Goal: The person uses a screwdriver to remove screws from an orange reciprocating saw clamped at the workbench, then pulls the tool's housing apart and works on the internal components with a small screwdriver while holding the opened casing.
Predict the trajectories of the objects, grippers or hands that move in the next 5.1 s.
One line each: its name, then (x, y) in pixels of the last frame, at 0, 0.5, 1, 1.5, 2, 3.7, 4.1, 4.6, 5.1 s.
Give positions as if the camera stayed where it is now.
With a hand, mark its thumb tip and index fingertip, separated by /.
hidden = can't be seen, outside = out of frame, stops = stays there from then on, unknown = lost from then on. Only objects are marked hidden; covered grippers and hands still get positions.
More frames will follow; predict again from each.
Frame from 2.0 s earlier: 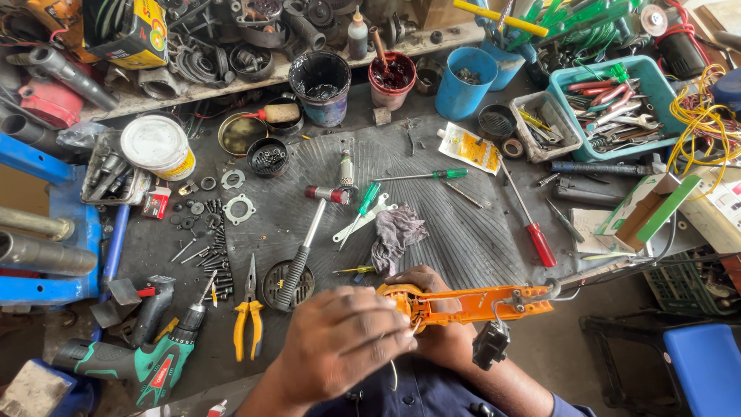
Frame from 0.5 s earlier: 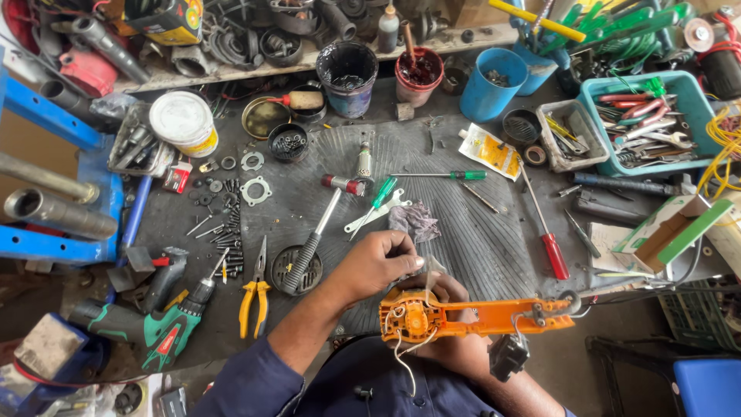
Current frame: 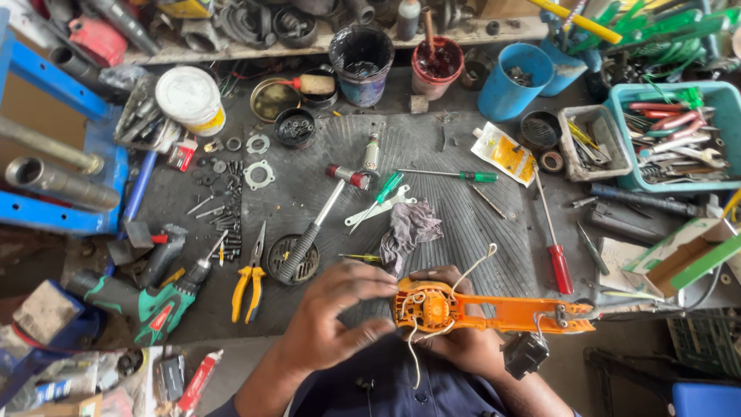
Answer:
orange corded power tool: (438, 309) (462, 315) (479, 336) (469, 335) (308, 381) outside outside outside outside
left hand: (391, 321)/(387, 291) (426, 310)/(411, 302) (452, 363)/(434, 355) (431, 296)/(423, 291) outside/(220, 386) outside outside outside outside
right hand: (408, 340)/(423, 279) (433, 342)/(435, 281) (448, 360)/(445, 298) (458, 363)/(430, 301) outside/(285, 340) outside outside outside outside

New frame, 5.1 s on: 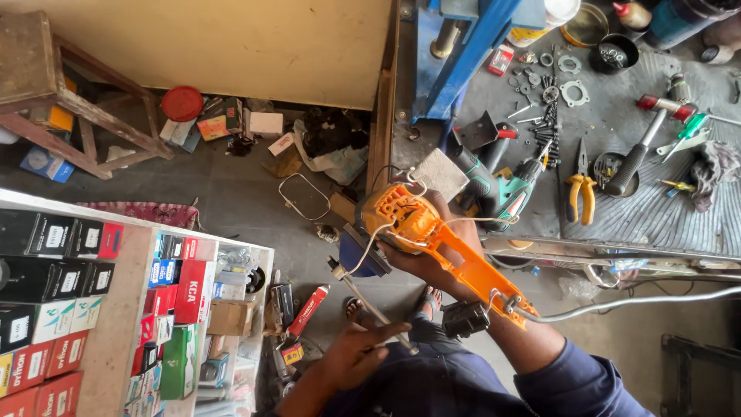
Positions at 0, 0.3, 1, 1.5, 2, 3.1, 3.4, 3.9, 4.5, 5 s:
orange corded power tool: (415, 225) (411, 227) (414, 229) (412, 230) (411, 228) (470, 229) (461, 222) (461, 216) (446, 221) (408, 227)
steel vise handle: (373, 309) (326, 250) (337, 255) (375, 299) (378, 299) (407, 287) stops
left hand: (381, 337)/(389, 325) (310, 216)/(328, 229) (330, 232)/(343, 224) (387, 327)/(393, 315) (407, 324)/(431, 314) (482, 283)/(457, 208) (455, 262)/(450, 211) (449, 251)/(452, 203) (440, 255)/(440, 207) (375, 271)/(344, 252)
right hand: (381, 246)/(402, 200) (382, 252)/(402, 211) (384, 252)/(408, 198) (386, 251)/(407, 197) (381, 252)/(409, 197) (515, 336)/(524, 315) (540, 342)/(549, 334) (545, 301)/(555, 298) (540, 317)/(549, 310) (508, 287)/(509, 269)

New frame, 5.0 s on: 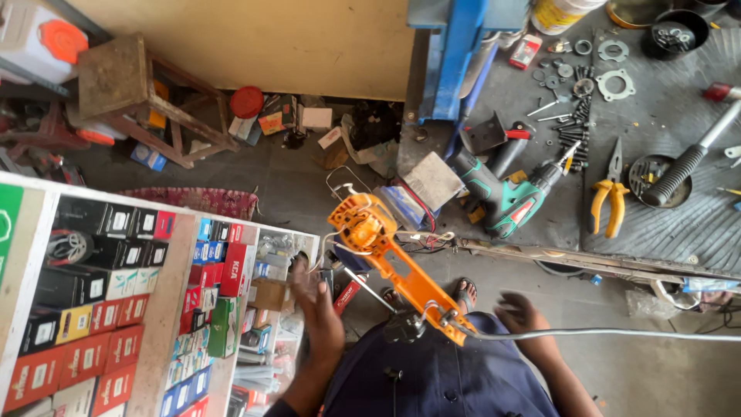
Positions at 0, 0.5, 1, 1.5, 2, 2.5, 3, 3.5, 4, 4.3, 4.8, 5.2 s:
orange corded power tool: (368, 232) (372, 233) (380, 233) (375, 234) (439, 314) (673, 379) outside outside outside outside outside outside
small yellow screwdriver: (733, 191) (733, 191) (733, 191) (733, 191) (733, 191) (733, 191) (733, 191) outside outside (732, 209) outside outside
steel vise handle: (368, 288) (357, 307) (296, 234) (316, 244) hidden hidden hidden hidden hidden hidden hidden hidden
left hand: (324, 272)/(308, 251) (330, 283)/(373, 291) (290, 235)/(300, 217) (319, 265)/(321, 234) (322, 315)/(326, 303) (636, 379)/(687, 289) outside outside outside outside outside outside
right hand: (482, 298)/(491, 279) (337, 264)/(367, 191) (335, 247)/(344, 212) (331, 246)/(349, 201) (398, 318)/(424, 248) (664, 375)/(662, 313) outside outside outside outside outside outside

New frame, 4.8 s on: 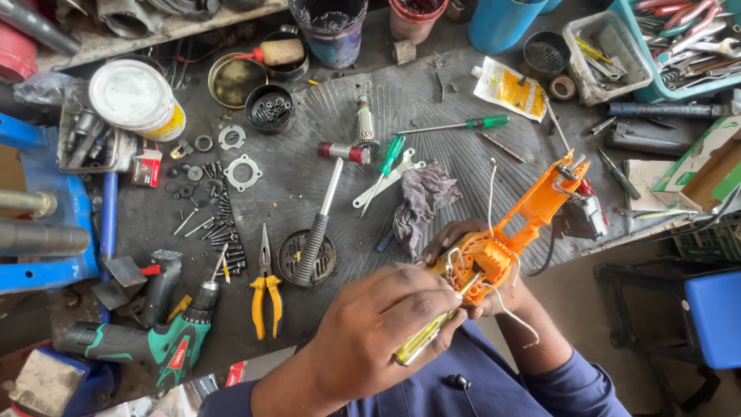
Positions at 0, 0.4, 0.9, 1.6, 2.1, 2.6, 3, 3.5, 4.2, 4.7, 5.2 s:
orange corded power tool: (489, 257) (487, 259) (488, 257) (479, 266) (482, 272) (485, 274) (487, 274) (486, 279) (487, 286) stops
small yellow screwdriver: (431, 330) (425, 315) (437, 343) (434, 376) (430, 367) (433, 366) (434, 370) (431, 382) (430, 393) (432, 389) (436, 395)
left hand: (457, 322)/(451, 298) (454, 317)/(451, 291) (460, 327)/(460, 302) (457, 342)/(452, 316) (458, 347)/(448, 325) (461, 352)/(457, 329) (465, 357)/(458, 334) (468, 361)/(452, 338) (467, 371)/(454, 350) (462, 373)/(461, 347) (470, 365)/(461, 343)
right hand: (474, 314)/(446, 240) (472, 316)/(446, 241) (472, 315)/(444, 243) (464, 327)/(439, 253) (468, 334)/(442, 257) (472, 335)/(445, 258) (472, 335)/(446, 257) (472, 340)/(446, 261) (472, 347)/(446, 267) stops

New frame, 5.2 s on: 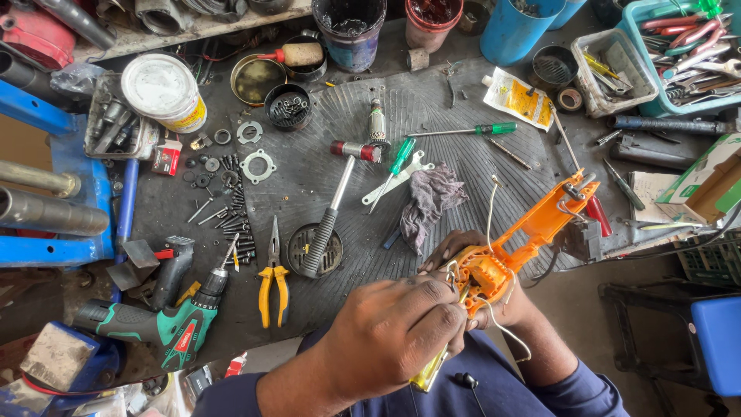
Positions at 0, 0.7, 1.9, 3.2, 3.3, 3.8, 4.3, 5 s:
orange corded power tool: (486, 272) (489, 274) (503, 278) (417, 323) (413, 325) (441, 306) (318, 373) outside
small yellow screwdriver: (432, 366) (429, 359) (367, 342) (295, 228) (294, 228) (307, 252) stops
left hand: (464, 335)/(456, 312) (463, 339)/(457, 315) (412, 313)/(399, 303) (301, 274)/(284, 260) (305, 279)/(290, 263) (229, 361)/(224, 346) outside outside
right hand: (471, 328)/(447, 254) (473, 331)/(447, 255) (477, 326)/(469, 253) (381, 359)/(399, 286) (373, 360)/(392, 284) (406, 340)/(389, 272) outside/(295, 343) outside

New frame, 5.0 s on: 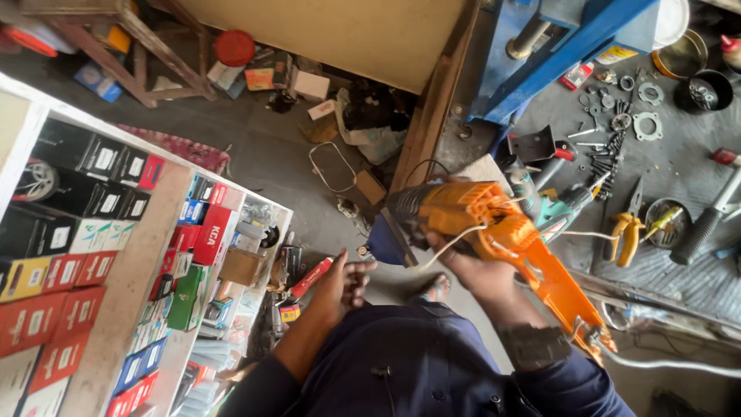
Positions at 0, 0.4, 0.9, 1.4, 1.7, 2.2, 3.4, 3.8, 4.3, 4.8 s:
orange corded power tool: (486, 222) (453, 218) (446, 219) (438, 222) (427, 226) stops
steel vise handle: (357, 264) (341, 217) (382, 291) (390, 302) (387, 297) (383, 293) hidden hidden hidden hidden
left hand: (344, 244)/(374, 260) (319, 213)/(345, 201) (368, 299)/(381, 276) (380, 306)/(401, 296) (396, 340)/(404, 308) (402, 335)/(393, 300) (406, 290)/(398, 285) (513, 302)/(503, 296) (563, 300)/(554, 292) (572, 315)/(575, 296)
right hand: (431, 238)/(457, 185) (397, 234)/(422, 191) (392, 231)/(427, 182) (391, 233)/(430, 190) (402, 244)/(441, 190) (416, 248)/(451, 195) (610, 307)/(632, 297) (715, 250)/(729, 238) outside (581, 322)/(573, 308)

